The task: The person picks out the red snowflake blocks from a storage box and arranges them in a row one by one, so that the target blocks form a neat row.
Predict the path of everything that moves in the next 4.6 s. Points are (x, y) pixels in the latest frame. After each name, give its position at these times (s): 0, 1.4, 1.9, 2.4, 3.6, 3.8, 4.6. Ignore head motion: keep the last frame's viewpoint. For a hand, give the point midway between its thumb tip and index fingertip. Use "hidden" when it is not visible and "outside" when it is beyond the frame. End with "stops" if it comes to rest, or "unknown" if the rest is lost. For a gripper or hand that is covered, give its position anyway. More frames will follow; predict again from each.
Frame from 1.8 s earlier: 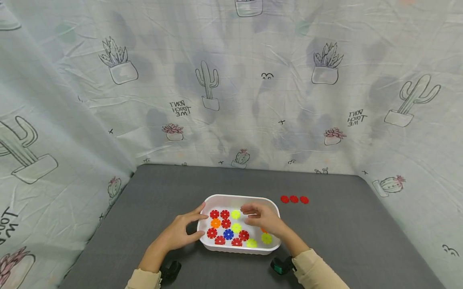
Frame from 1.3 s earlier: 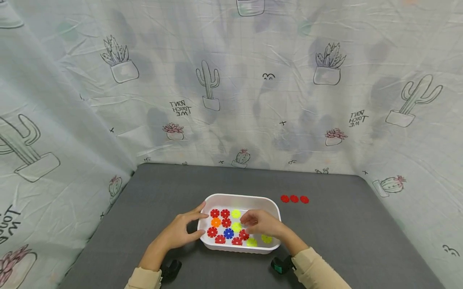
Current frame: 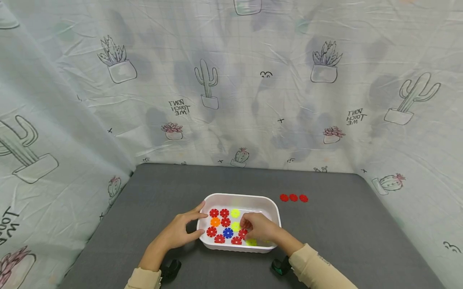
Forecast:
red snowflake block: (242, 233) (243, 229) (240, 224) (242, 219) (302, 194) (307, 195) (312, 198)
right hand: (241, 235) (239, 234) (238, 227) (241, 220) (303, 195) (307, 196) (314, 198)

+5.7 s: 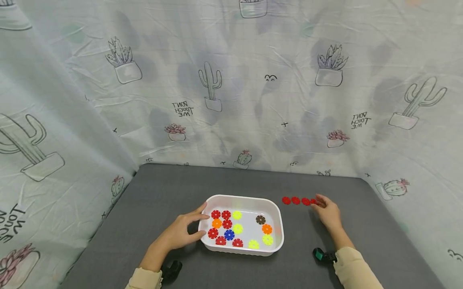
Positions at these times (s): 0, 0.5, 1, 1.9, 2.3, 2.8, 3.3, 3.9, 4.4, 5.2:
right hand: (314, 200) (292, 197) (267, 202) (234, 232) (234, 242) (234, 244) (233, 246) (231, 249) (230, 251) (236, 247)

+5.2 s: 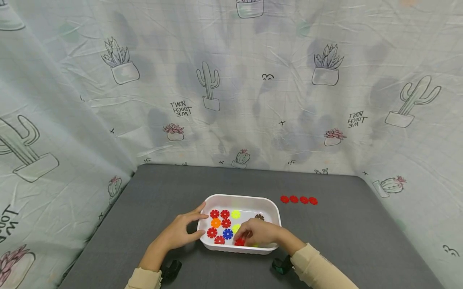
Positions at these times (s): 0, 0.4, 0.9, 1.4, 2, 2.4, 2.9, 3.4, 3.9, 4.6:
red snowflake block: (239, 242) (242, 230) (254, 211) (276, 200) (302, 197) (318, 198) (324, 200) stops
right hand: (237, 245) (239, 232) (254, 212) (277, 202) (303, 199) (318, 199) (326, 201) (325, 201) (326, 200) (302, 192)

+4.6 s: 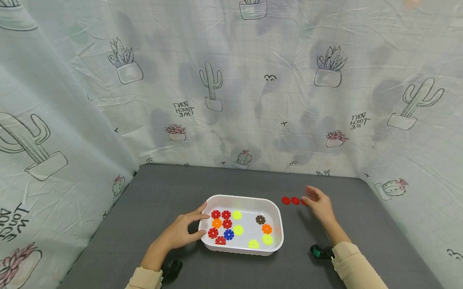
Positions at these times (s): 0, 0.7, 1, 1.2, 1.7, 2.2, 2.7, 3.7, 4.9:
red snowflake block: (227, 224) (227, 224) (227, 224) (227, 224) (227, 224) (227, 224) (227, 223) (228, 221) (231, 212)
right hand: (304, 193) (258, 201) (237, 207) (227, 209) (223, 216) (223, 223) (223, 225) (223, 224) (228, 214)

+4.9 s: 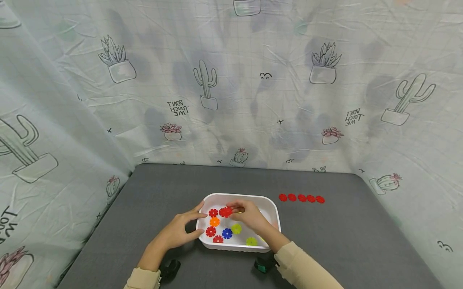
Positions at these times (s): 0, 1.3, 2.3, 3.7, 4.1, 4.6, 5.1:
red snowflake block: (228, 211) (287, 194) (285, 207) hidden hidden (284, 206) (284, 206)
right hand: (225, 213) (287, 195) (285, 207) (276, 200) (259, 200) (231, 210) (216, 227)

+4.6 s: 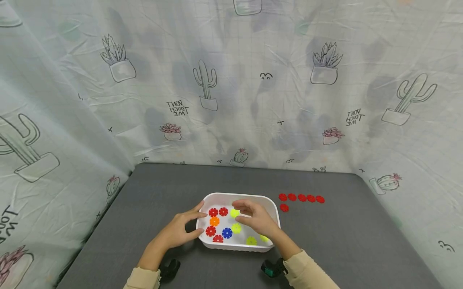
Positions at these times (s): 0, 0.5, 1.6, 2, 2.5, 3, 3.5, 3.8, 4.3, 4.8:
red snowflake block: (218, 238) (218, 238) (218, 238) (217, 239) (217, 238) (217, 233) (218, 227) (223, 223) (245, 213) (271, 204)
right hand: (231, 213) (216, 229) (213, 241) (213, 243) (212, 242) (213, 237) (215, 228) (220, 225) (243, 215) (270, 206)

